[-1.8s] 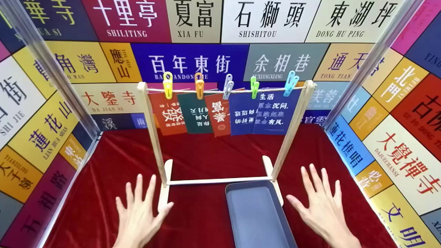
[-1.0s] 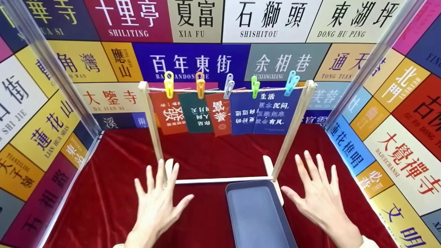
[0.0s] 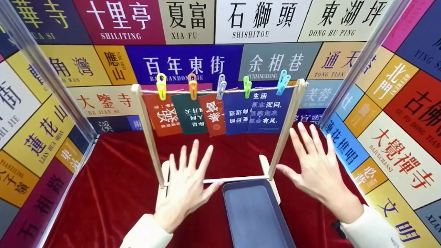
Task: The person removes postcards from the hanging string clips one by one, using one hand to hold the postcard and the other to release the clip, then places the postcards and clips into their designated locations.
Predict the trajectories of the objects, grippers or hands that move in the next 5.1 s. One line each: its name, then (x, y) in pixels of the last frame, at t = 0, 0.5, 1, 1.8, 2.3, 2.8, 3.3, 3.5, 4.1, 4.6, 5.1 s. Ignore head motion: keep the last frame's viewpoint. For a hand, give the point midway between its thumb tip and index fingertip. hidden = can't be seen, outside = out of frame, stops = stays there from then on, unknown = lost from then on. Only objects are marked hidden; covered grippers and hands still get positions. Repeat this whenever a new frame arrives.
blue postcard with four lines of text (生活…): (267, 112) (267, 112) (267, 112) (267, 112) (267, 112) (267, 111) (268, 112) (268, 112) (270, 114) (272, 116) (273, 119)
left hand: (222, 160) (238, 149) (249, 140) (255, 126) (254, 122) (255, 121) (259, 123) (259, 125) (259, 127) (261, 129) (262, 133)
right hand: (288, 143) (293, 125) (290, 106) (287, 82) (285, 71) (283, 72) (283, 73) (283, 74) (286, 77) (289, 72) (292, 71)

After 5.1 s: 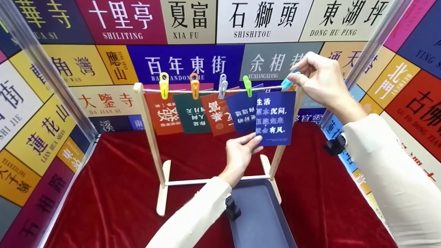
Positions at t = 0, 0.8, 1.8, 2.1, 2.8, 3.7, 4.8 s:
blue postcard with four lines of text (生活…): (275, 118) (266, 125) (260, 133) (250, 139) (230, 141) (217, 152) (203, 165)
light blue clothespin: (289, 81) (288, 83) (277, 98) (272, 107) (266, 126) (259, 146) (255, 162)
left hand: (264, 132) (256, 139) (249, 148) (240, 153) (222, 157) (209, 168) (197, 181)
right hand: (294, 71) (292, 77) (285, 93) (282, 103) (274, 120) (266, 143) (262, 157)

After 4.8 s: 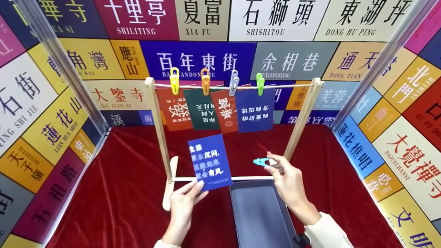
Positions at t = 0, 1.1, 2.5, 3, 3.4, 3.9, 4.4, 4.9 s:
blue postcard with four lines of text (生活…): (210, 163) (206, 182) (206, 210) stops
light blue clothespin: (263, 162) (261, 175) (255, 191) (254, 192) (254, 195) stops
left hand: (204, 178) (201, 196) (200, 218) stops
right hand: (270, 158) (268, 171) (261, 187) (260, 189) (260, 191) stops

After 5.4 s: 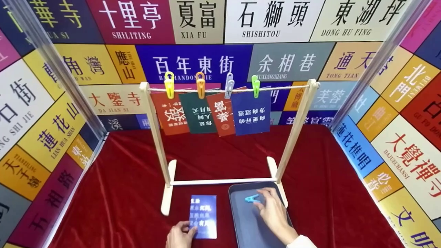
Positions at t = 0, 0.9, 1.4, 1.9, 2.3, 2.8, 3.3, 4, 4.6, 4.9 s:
left hand: (198, 221) (201, 208) (206, 203) (215, 198) (219, 189) (224, 181) (226, 173) (234, 164) (235, 151) (236, 146)
right hand: (260, 193) (260, 192) (260, 192) (262, 188) (268, 182) (275, 175) (273, 167) (269, 154) (267, 138) (266, 129)

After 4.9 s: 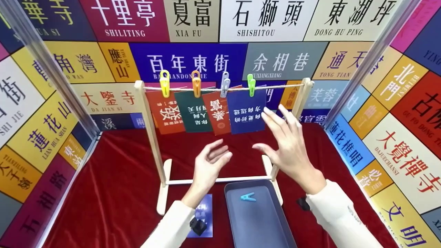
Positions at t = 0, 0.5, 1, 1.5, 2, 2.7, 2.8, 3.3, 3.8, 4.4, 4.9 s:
blue postcard with two lines of text (向更好的方向迈进): (246, 111) (246, 111) (246, 111) (246, 111) (246, 111) (246, 113) (246, 115) (246, 115) (246, 116) (248, 121) (248, 126)
left hand: (232, 144) (234, 140) (233, 136) (233, 133) (234, 128) (239, 127) (239, 128) (237, 127) (238, 129) (238, 133) (238, 138)
right hand: (262, 127) (262, 113) (258, 97) (254, 85) (249, 82) (247, 78) (247, 79) (252, 76) (252, 79) (256, 74) (258, 74)

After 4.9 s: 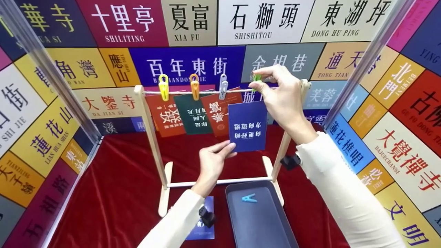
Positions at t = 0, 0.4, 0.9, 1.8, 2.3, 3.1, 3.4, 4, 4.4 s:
blue postcard with two lines of text (向更好的方向迈进): (247, 127) (243, 128) (239, 128) (232, 137) (225, 148) (214, 162) (207, 168) (199, 177) (201, 189)
green clothespin: (256, 81) (258, 82) (259, 88) (258, 105) (256, 119) (253, 145) (249, 159) (248, 171) (246, 182)
left hand: (237, 139) (233, 141) (230, 143) (222, 153) (216, 161) (208, 176) (201, 181) (194, 192) (196, 203)
right hand: (256, 75) (257, 78) (262, 83) (268, 102) (265, 116) (262, 140) (257, 154) (257, 166) (254, 177)

